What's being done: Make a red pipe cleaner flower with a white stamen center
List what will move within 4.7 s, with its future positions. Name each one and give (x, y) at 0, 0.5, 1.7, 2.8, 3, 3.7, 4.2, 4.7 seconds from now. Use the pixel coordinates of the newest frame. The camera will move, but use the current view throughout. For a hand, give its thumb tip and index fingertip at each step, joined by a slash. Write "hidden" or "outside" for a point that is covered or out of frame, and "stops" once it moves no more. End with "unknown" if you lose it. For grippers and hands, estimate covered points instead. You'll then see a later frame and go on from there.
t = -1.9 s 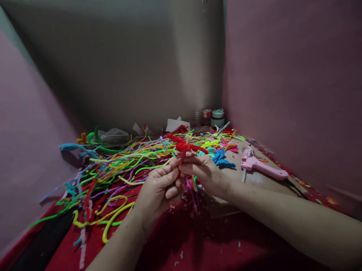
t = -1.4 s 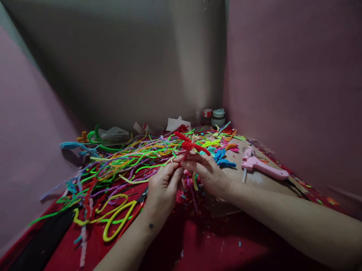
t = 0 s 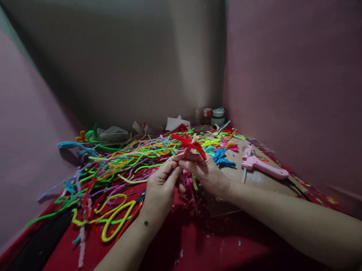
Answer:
left hand: (184, 169)/(186, 174) (184, 166)/(186, 162) (182, 168)/(184, 177) (180, 168)/(183, 171) (183, 169)/(184, 175) (179, 166)/(182, 174) (177, 172)/(183, 171) (179, 166)/(181, 176)
right hand: (181, 163)/(172, 158) (180, 162)/(169, 158) (180, 167)/(174, 161) (180, 165)/(177, 159) (181, 163)/(180, 158) (180, 166)/(175, 158) stops

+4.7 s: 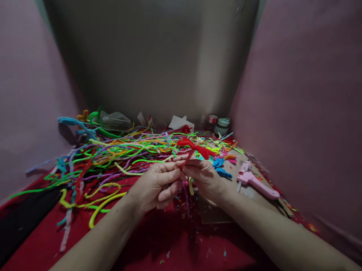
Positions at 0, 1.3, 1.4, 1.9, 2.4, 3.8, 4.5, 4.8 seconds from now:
red pipe cleaner flower: (193, 147) (194, 149) (194, 149) (194, 145) (194, 148) (195, 147) (219, 135) (232, 156)
left hand: (183, 169)/(183, 179) (178, 169)/(183, 168) (179, 169)/(184, 167) (184, 169)/(185, 177) (177, 174)/(182, 172) (185, 168)/(181, 176) (187, 168)/(187, 171) (184, 167)/(183, 172)
right hand: (183, 170)/(180, 161) (181, 170)/(181, 163) (182, 168)/(181, 163) (184, 168)/(183, 161) (183, 169)/(182, 163) (184, 167)/(180, 161) (205, 158)/(204, 154) (223, 173)/(223, 172)

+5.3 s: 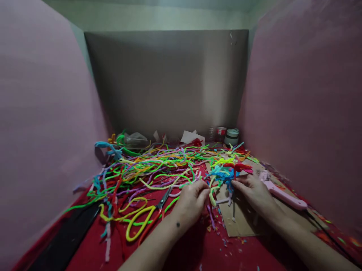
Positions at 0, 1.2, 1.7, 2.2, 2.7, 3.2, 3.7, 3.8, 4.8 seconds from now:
left hand: (208, 190)/(212, 196) (160, 166)/(168, 161) (160, 150)/(162, 148) (167, 150)/(167, 147) (164, 157)/(165, 154) (161, 173)/(158, 180) (160, 178)/(160, 183) (163, 175)/(164, 175) (171, 175)/(176, 170)
right hand: (230, 181)/(231, 187) (184, 246)/(195, 249) (186, 236)/(192, 245) (183, 243)/(199, 248) (180, 256)/(193, 262) (177, 268)/(193, 265) outside/(194, 269) outside/(194, 268) (171, 268)/(188, 263)

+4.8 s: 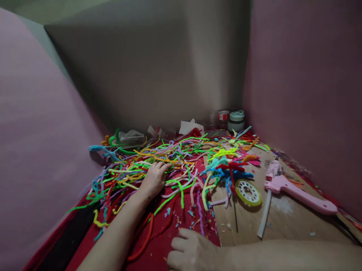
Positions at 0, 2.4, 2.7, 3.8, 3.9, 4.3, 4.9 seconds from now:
long green pipe cleaner: hidden (173, 142) (169, 142) (153, 140) (151, 140) (144, 141) (154, 165)
left hand: (167, 173)/(172, 167) (166, 139)/(165, 137) (162, 141)/(161, 139) (137, 138)/(141, 139) (131, 141)/(135, 141) (120, 154)/(125, 154) (121, 181)/(126, 184)

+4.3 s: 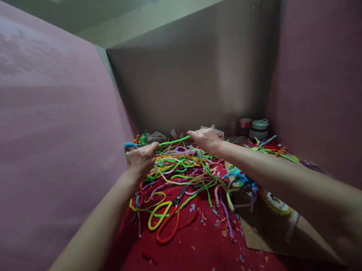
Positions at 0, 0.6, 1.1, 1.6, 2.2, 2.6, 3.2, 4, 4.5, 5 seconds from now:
long green pipe cleaner: (174, 141) (184, 162) (192, 170) (181, 220) (188, 255) (200, 230) outside outside outside outside
red-handled scissors: (175, 204) (175, 204) (175, 204) (175, 204) (175, 204) (175, 204) (175, 204) (175, 205) (175, 205) (175, 213)
left hand: (155, 150)/(157, 150) (157, 172)/(159, 175) (157, 188)/(159, 184) (167, 223)/(170, 220) (185, 261)/(181, 266) (192, 249)/(196, 228) outside (189, 220)/(183, 225) (165, 219)/(168, 212) unknown
right hand: (195, 139)/(189, 137) (217, 154)/(214, 155) (240, 156)/(231, 155) (190, 226)/(192, 230) (214, 269)/outside (217, 234)/(217, 251) outside (213, 231)/(215, 236) (211, 208)/(211, 210) (214, 209)/(215, 207)

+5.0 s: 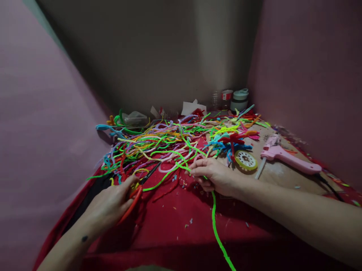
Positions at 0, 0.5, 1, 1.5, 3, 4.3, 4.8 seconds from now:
long green pipe cleaner: (214, 218) (215, 219) (216, 222) (217, 222) (203, 212) (198, 205) (197, 203)
red-handled scissors: (157, 185) (156, 194) (167, 191) (167, 192) (156, 168) (177, 174) (177, 174)
right hand: (190, 175)/(192, 173) (191, 175)/(194, 175) (193, 177)/(193, 176) (193, 179)/(195, 176) (201, 148)/(199, 149) (206, 146)/(205, 149) (205, 149)/(207, 152)

